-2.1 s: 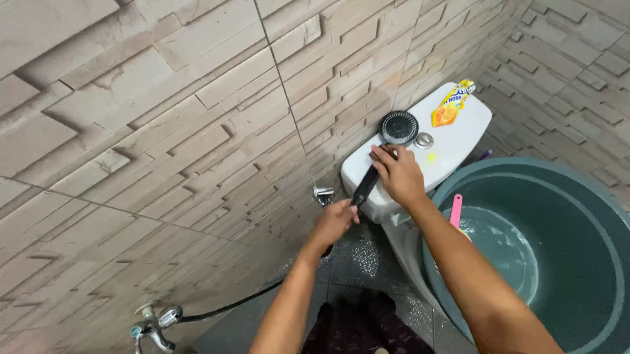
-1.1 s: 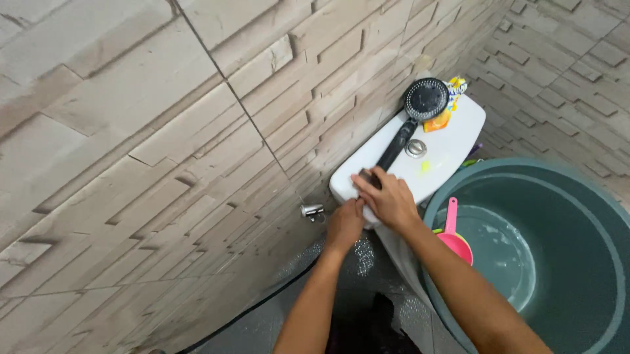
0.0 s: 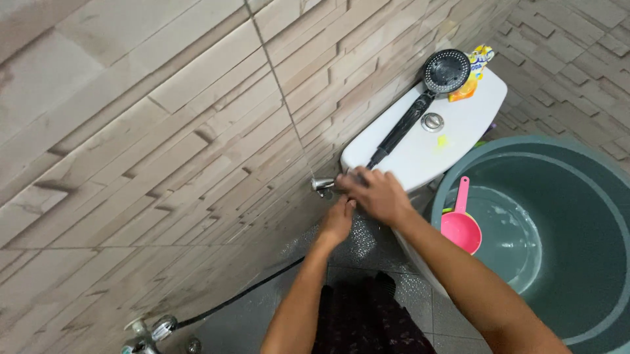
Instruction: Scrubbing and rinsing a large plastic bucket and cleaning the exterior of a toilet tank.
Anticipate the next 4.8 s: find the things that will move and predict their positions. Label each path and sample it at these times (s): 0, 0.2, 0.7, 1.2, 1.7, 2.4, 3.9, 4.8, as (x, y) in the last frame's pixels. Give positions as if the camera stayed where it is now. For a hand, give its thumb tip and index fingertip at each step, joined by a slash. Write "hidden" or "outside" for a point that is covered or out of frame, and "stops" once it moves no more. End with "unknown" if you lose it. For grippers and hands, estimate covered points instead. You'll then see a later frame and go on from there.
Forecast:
black handheld shower head with hose: (427, 97) (430, 99) (425, 108) (417, 118) (416, 117) (395, 128) (391, 145) (398, 144)
small wooden scrub brush: (355, 181) (371, 161) (364, 191) (382, 168) (370, 153) (395, 130) (402, 118) (429, 90)
left hand: (353, 201)/(350, 197) (355, 197)/(352, 186) (346, 194)/(359, 191) (358, 205)/(366, 189) (355, 183)/(357, 191) (356, 177)/(362, 185) (366, 173)/(357, 177) (367, 179)/(353, 185)
right hand: (357, 191)/(342, 175) (356, 176)/(353, 156) (352, 196)/(349, 178) (363, 174)/(385, 147) (364, 161)/(368, 137) (381, 139)/(388, 116) (395, 129)/(391, 109) (408, 107)/(405, 89)

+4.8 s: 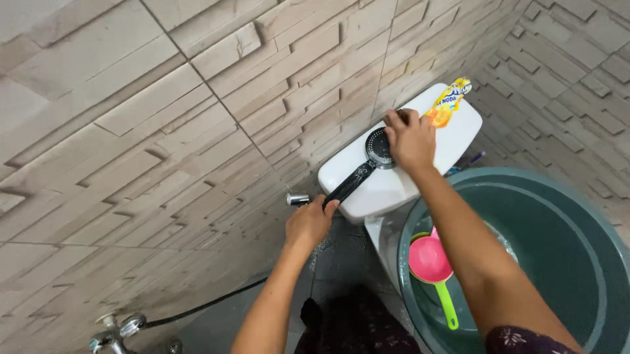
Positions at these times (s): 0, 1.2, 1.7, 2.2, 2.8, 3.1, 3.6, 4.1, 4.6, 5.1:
black handheld shower head with hose: (367, 168) (402, 121) (403, 127) stops
small wooden scrub brush: (403, 118) (486, 204) (472, 257) (459, 259) (474, 264) (532, 235) (517, 252) (535, 262) (555, 273) (580, 253)
pink plastic dipper: (430, 259) (430, 259) (430, 259) (435, 261) (469, 300) (498, 270) (515, 231) (515, 239) (524, 250) (501, 257)
left hand: (335, 200)/(324, 204) (362, 156)/(347, 145) (417, 217)/(413, 193) (424, 270)/(417, 249) (452, 289)/(439, 260) (480, 291)/(452, 285) (506, 283)/(491, 265) (507, 290)/(496, 272) (513, 297)/(503, 294) (503, 276)/(496, 271)
right hand: (382, 133)/(381, 116) (487, 197)/(495, 188) (469, 251)/(475, 244) (440, 268)/(467, 250) (482, 279)/(470, 247) (523, 259)/(533, 218) (516, 262)/(503, 247) (503, 261)/(488, 249) (559, 242)/(531, 234) (561, 277)/(564, 246)

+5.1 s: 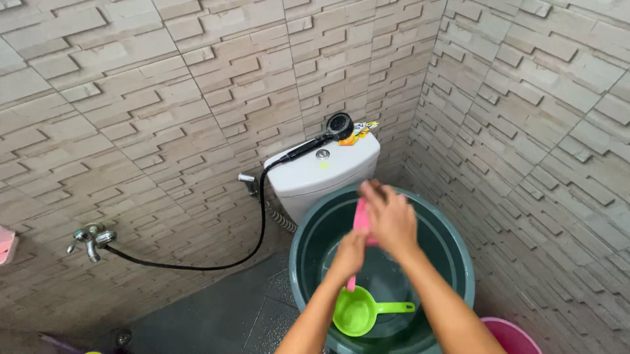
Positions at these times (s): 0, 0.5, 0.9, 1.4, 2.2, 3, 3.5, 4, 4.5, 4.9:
small wooden scrub brush: (377, 191) (382, 188) (370, 204) (395, 207) (373, 186) (355, 195) (374, 216) (419, 295) (431, 319) (413, 237)
pink plastic dipper: (365, 220) (366, 214) (358, 217) (359, 198) (340, 196) (296, 149) (287, 156) stops
lime green plastic dipper: (354, 311) (354, 311) (354, 311) (354, 311) (354, 311) (354, 311) (354, 311) (344, 328) (375, 308) (379, 244)
left hand: (364, 233)/(368, 236) (362, 230)/(364, 236) (358, 229)/(360, 240) (341, 213)/(356, 221) (330, 207)/(336, 221) (301, 174)/(292, 169) (324, 192)/(316, 168) (385, 338)/(386, 322) (370, 276)/(360, 274) (342, 241)/(340, 236)
right hand: (370, 208)/(367, 185) (378, 207)/(372, 184) (371, 214)/(366, 192) (398, 206)/(404, 192) (371, 187)/(375, 172) (353, 195)/(360, 185) (372, 214)/(381, 207) (420, 289)/(428, 282) (429, 309)/(436, 300) (405, 248)/(416, 223)

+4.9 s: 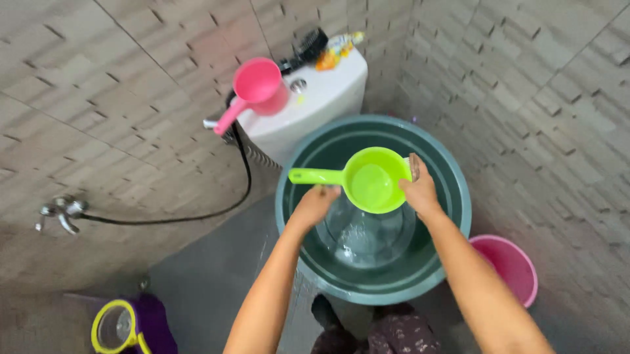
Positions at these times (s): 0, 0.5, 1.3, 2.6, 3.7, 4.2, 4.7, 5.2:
small wooden scrub brush: (411, 169) (379, 146) (372, 166) (370, 156) (319, 122) (273, 113) (268, 93) (264, 101)
pink plastic dipper: (260, 87) (260, 87) (260, 87) (260, 87) (260, 87) (265, 77) (244, 49) (244, 68)
lime green plastic dipper: (375, 180) (348, 171) (372, 157) (339, 158) (272, 151) (227, 150) (252, 98) (263, 103)
left hand: (334, 180)/(332, 175) (340, 205)/(331, 206) (357, 200)/(344, 190) (305, 174)/(329, 190) (266, 171)/(257, 165) (208, 175)/(191, 151) (239, 113)/(235, 95) (206, 102)/(204, 79)
right hand: (402, 181)/(414, 155) (373, 157)/(380, 126) (357, 177)/(358, 163) (377, 170)/(379, 142) (316, 135)/(322, 101) (280, 125)/(280, 101) (273, 106)/(269, 77) (267, 112)/(264, 74)

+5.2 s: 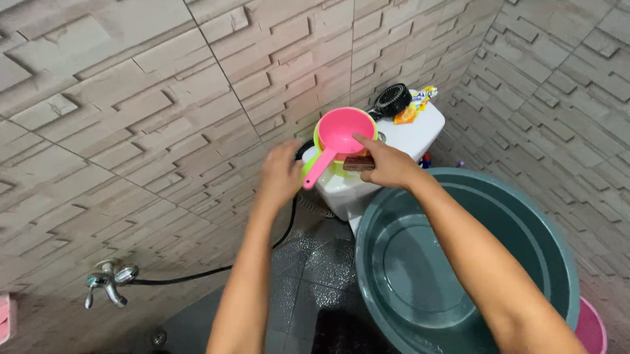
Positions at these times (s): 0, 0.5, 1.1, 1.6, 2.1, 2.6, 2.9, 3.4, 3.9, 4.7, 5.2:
small wooden scrub brush: (358, 164) (467, 202) (564, 260) (555, 222) (509, 215) (499, 223) (566, 221) (545, 218) (495, 229) (572, 239) (497, 209)
large gray-green plastic bucket: (465, 265) (465, 265) (437, 271) (510, 281) (497, 277) (499, 269) (496, 268) (492, 273) (491, 273) (497, 273) (484, 255)
left hand: (296, 165)/(295, 141) (439, 233)/(433, 214) (556, 326)/(519, 288) (475, 272)/(460, 266) (443, 259)/(436, 255) (442, 245)/(435, 239) (441, 248)/(435, 243) (444, 260)/(435, 253) (438, 260)/(433, 256) (443, 255)/(434, 246) (464, 224)/(436, 231)
right hand: (364, 176)/(358, 136) (466, 212)/(471, 193) (572, 249)/(556, 242) (556, 219)/(545, 207) (506, 225)/(514, 208) (490, 237)/(498, 223) (559, 220)/(566, 210) (535, 222)/(545, 210) (487, 242)/(492, 223) (559, 247)/(565, 231) (489, 227)/(485, 207)

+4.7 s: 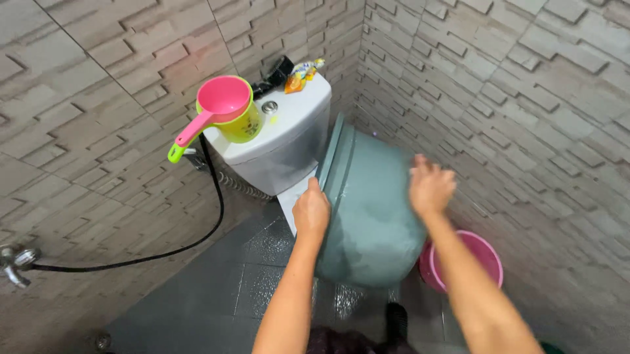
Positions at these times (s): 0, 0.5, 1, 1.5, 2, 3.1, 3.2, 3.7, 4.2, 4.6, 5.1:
small wooden scrub brush: (418, 165) (358, 146) (339, 171) (332, 164) (336, 137) (359, 117) (351, 142) (340, 164) (353, 123) (347, 147) (358, 127)
large gray-green plastic bucket: (372, 206) (361, 190) (367, 188) (364, 186) (364, 186) (376, 188) (376, 190) (367, 188) (370, 180) (376, 175) (372, 179)
left hand: (320, 192)/(314, 186) (327, 159)/(313, 171) (310, 163)/(310, 175) (310, 162)/(310, 178) (314, 163)/(311, 181) (318, 181)/(317, 196) (317, 178)/(318, 195) (328, 163)/(313, 183) (319, 180)/(310, 181) (336, 155)/(325, 174) (322, 168)/(318, 187)
right hand: (409, 173)/(414, 160) (354, 163)/(348, 145) (343, 188)/(331, 173) (336, 179)/(327, 166) (338, 149)/(330, 137) (357, 124)/(355, 113) (350, 154)/(343, 143) (343, 172)/(334, 158) (352, 131)/(347, 118) (354, 161)/(346, 146) (356, 137)/(352, 127)

